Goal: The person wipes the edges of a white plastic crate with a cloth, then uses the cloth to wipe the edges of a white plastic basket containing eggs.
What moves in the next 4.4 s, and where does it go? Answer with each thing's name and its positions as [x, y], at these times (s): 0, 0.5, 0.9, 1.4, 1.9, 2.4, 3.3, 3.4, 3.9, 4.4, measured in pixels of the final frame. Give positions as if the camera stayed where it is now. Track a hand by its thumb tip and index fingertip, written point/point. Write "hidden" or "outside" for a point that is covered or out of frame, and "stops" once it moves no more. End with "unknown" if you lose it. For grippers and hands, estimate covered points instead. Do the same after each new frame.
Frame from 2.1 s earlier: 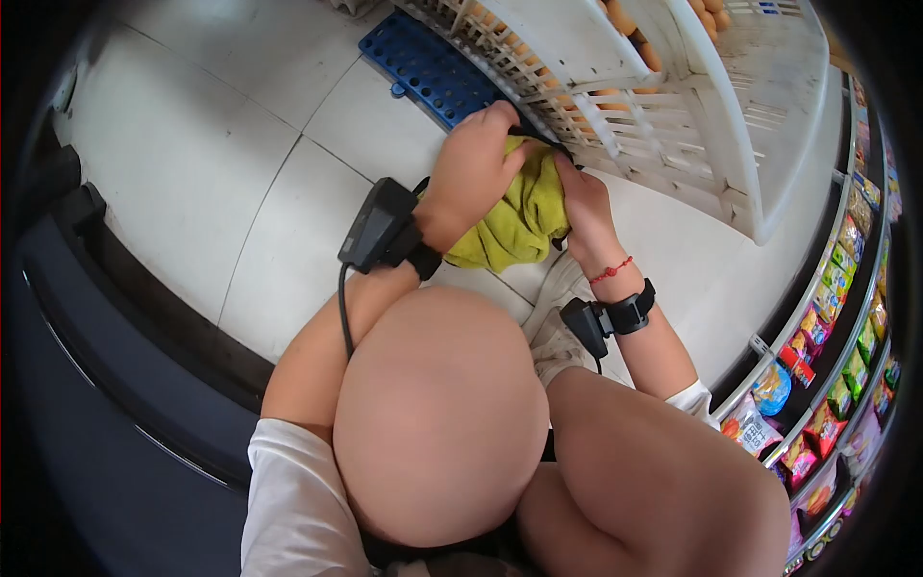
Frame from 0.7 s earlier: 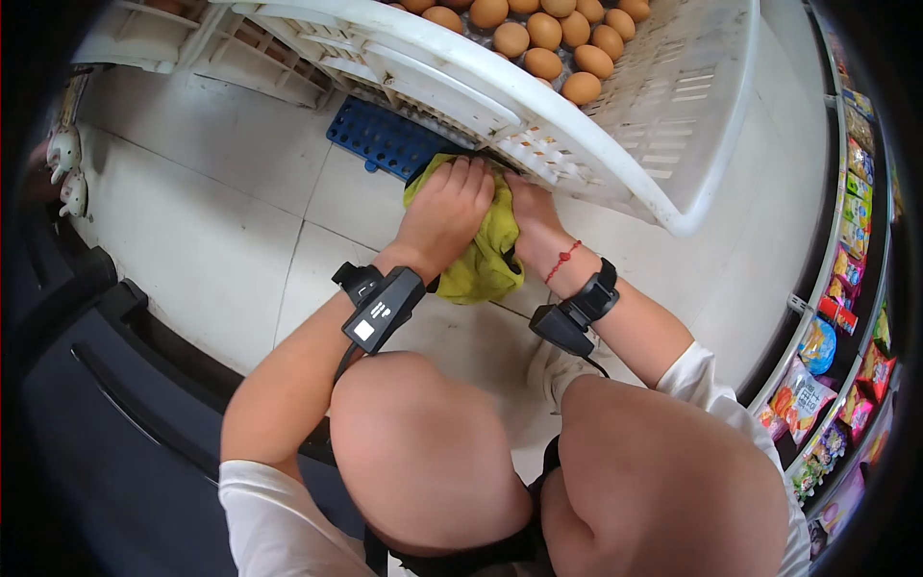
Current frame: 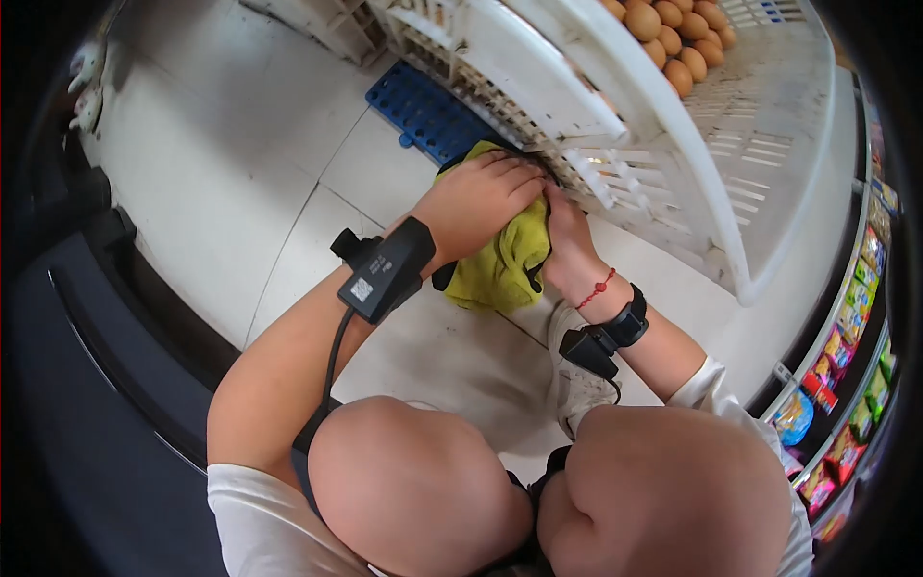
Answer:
yellow-green and dark gray cloth: [502, 242] [503, 246] [498, 224] [499, 222] [504, 229] [499, 230] [504, 238] [506, 237] [496, 216] [493, 213]
left hand: [514, 204]/[537, 180] [508, 227]/[547, 193] [496, 248]/[533, 205] [522, 217]/[542, 187] [520, 221]/[542, 192] [520, 213]/[537, 185] [506, 210]/[525, 179] [515, 214]/[533, 185] [524, 230]/[548, 201] [535, 241]/[553, 195]
right hand: [548, 179]/[525, 176] [556, 180]/[527, 175] [545, 181]/[519, 175] [557, 186]/[536, 190] [560, 195]/[543, 197] [554, 190]/[536, 190] [542, 179]/[521, 183] [554, 185]/[533, 190] [562, 199]/[544, 200] [563, 211]/[548, 215]

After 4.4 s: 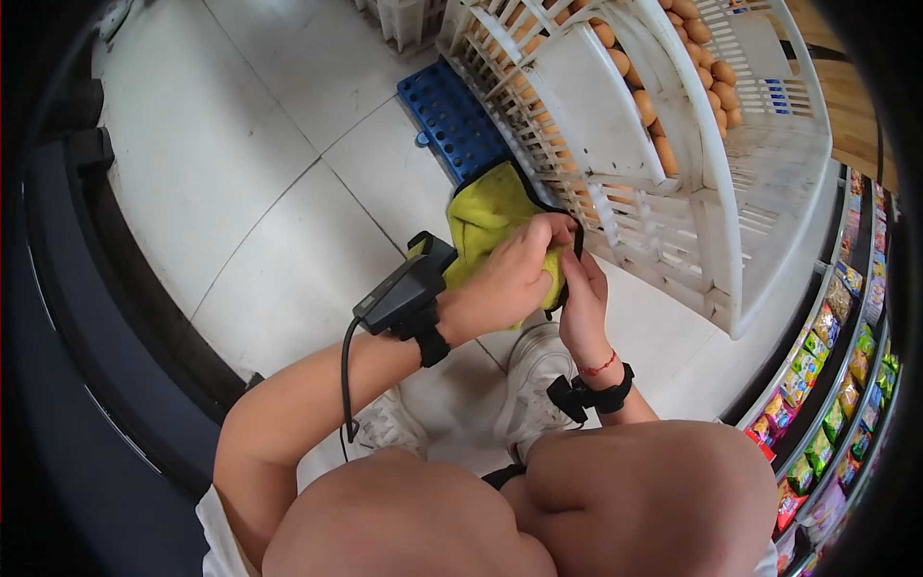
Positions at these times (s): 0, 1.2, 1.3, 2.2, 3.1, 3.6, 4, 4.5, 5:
yellow-green and dark gray cloth: [498, 234] [502, 243] [502, 243] [497, 243] [516, 258] [517, 241] [514, 236] [511, 244] [506, 243]
left hand: [533, 269]/[561, 229] [558, 283]/[584, 246] [560, 282]/[584, 242] [560, 270]/[575, 229] [554, 238]/[558, 211] [547, 218]/[543, 195] [535, 247]/[559, 209] [550, 272]/[573, 233] [564, 277]/[578, 233]
right hand: [567, 246]/[550, 247] [584, 261]/[571, 255] [585, 262]/[570, 261] [572, 257]/[558, 257] [560, 287]/[560, 297] [578, 265]/[574, 272] [576, 261]/[566, 273] [578, 259]/[565, 261] [570, 257]/[559, 258]

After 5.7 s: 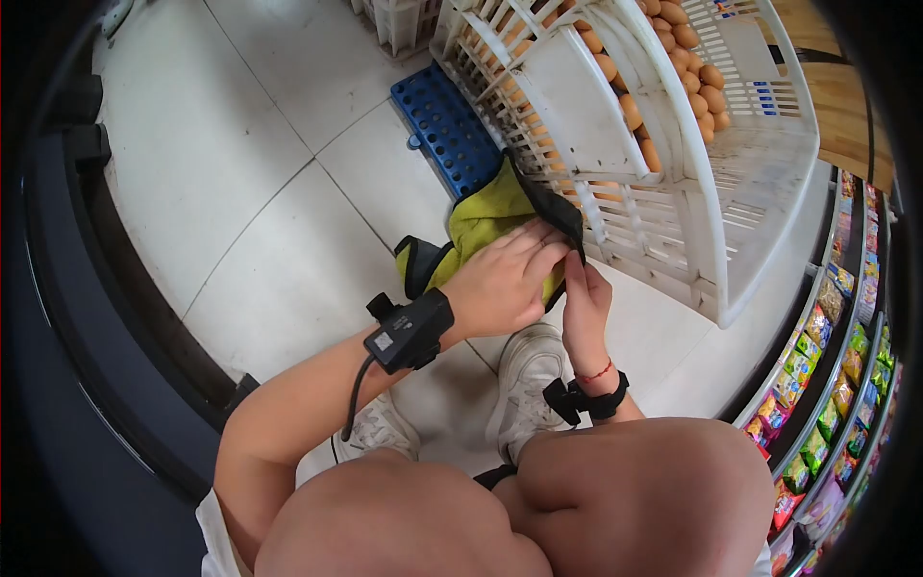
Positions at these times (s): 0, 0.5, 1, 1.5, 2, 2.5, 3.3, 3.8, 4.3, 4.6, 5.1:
left hand: [537, 287]/[566, 246] [547, 298]/[574, 247] [547, 295]/[578, 248] [533, 278]/[554, 225] [541, 253]/[554, 202] [547, 262]/[563, 210] [542, 271]/[565, 214] [535, 264]/[560, 215] [536, 270]/[560, 230] [531, 252]/[554, 224] [540, 258]/[564, 236]
right hand: [570, 256]/[555, 272] [581, 257]/[559, 269] [577, 256]/[557, 263] [554, 239]/[537, 259] [559, 235]/[543, 258] [560, 239]/[544, 251] [558, 245]/[543, 232] [557, 242]/[541, 238] [556, 259]/[545, 256] [549, 262]/[541, 256] [560, 262]/[551, 259]

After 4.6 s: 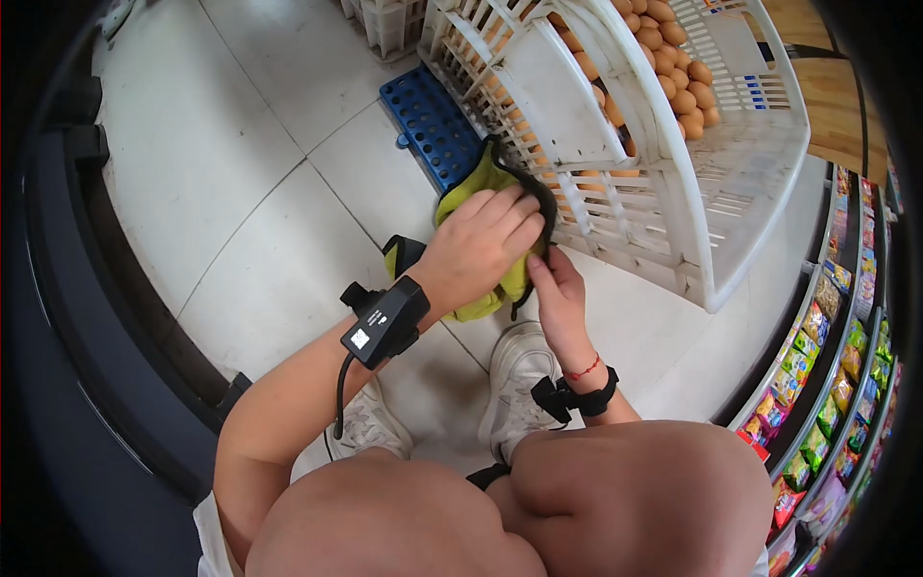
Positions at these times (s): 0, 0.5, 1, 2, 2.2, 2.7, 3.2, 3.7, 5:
yellow-green and dark gray cloth: [479, 234] [487, 233] [489, 234] [486, 230] [489, 245] [486, 247] [475, 231] [462, 227] [447, 221]
left hand: [516, 246]/[538, 217] [526, 252]/[550, 230] [524, 243]/[547, 215] [527, 248]/[556, 228] [498, 215]/[528, 192] [485, 253]/[507, 213] [492, 246]/[486, 207] [500, 244]/[510, 225] [513, 214]/[507, 206]
right hand: [536, 256]/[528, 251] [546, 256]/[538, 254] [546, 257]/[543, 258] [542, 274]/[543, 264] [549, 267]/[548, 259] [529, 307]/[531, 304] [544, 271]/[541, 258] [539, 289]/[547, 281] [835, 171]/[828, 196]

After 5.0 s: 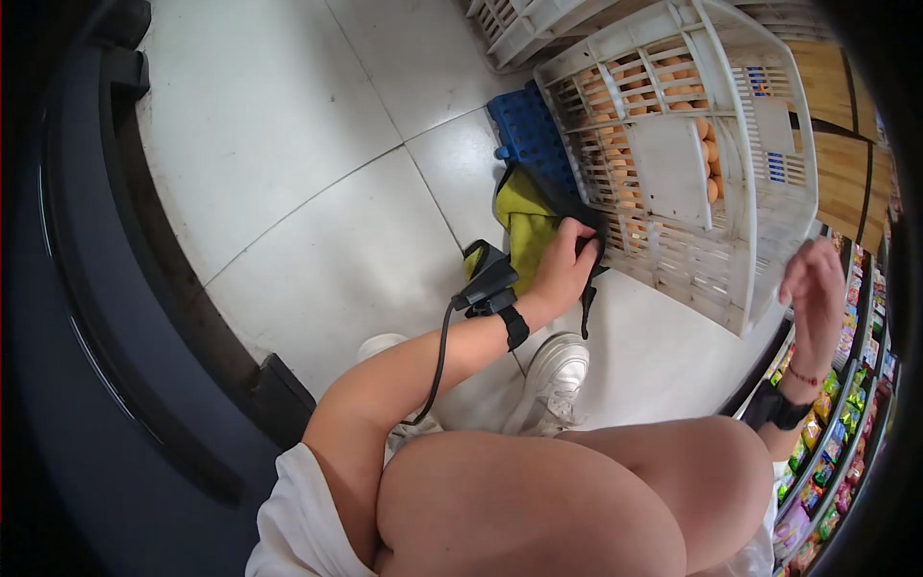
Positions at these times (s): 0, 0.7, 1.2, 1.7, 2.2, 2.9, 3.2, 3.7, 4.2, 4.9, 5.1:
yellow-green and dark gray cloth: [534, 237] [537, 236] [544, 242] [539, 235] [543, 236] [566, 252] [557, 253] stops
left hand: [595, 242]/[588, 233] [602, 250]/[595, 240] [609, 261]/[606, 252] [602, 249]/[599, 240] [595, 248]/[592, 238] [576, 257]/[598, 229] [576, 270]/[603, 230] [583, 273]/[606, 237] [575, 268]/[593, 234] [584, 263]/[591, 234] [585, 263]/[592, 236]
right hand: [833, 265]/[825, 278] [784, 219]/[721, 195] [725, 212]/[687, 220] [722, 212]/[688, 216] [747, 281]/[746, 244] [577, 285]/[594, 241] [574, 271]/[594, 235] [577, 273]/[593, 246] [579, 273]/[589, 244] [587, 273]/[596, 245] [576, 267]/[583, 241]

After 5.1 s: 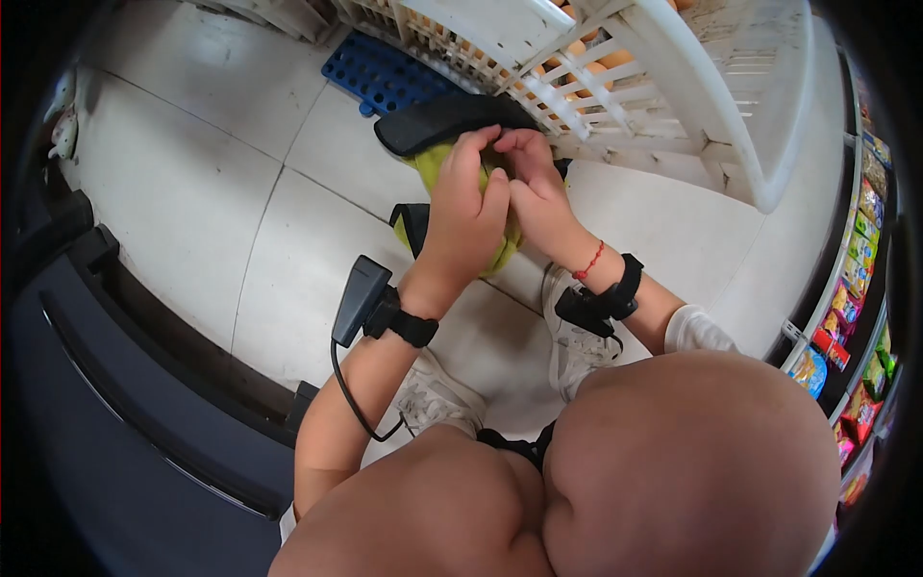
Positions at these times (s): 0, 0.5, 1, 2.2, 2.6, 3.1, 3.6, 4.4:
left hand: [494, 176]/[492, 137] [518, 176]/[504, 123] [516, 170]/[496, 122] [507, 179]/[505, 118] [511, 182]/[512, 125] [508, 188]/[513, 127] [498, 187]/[513, 132] [497, 185]/[513, 131]
right hand: [504, 182]/[498, 145] [518, 210]/[516, 143] [514, 184]/[510, 131] [516, 197]/[518, 132] [517, 202]/[520, 138] [520, 215]/[522, 132] stops

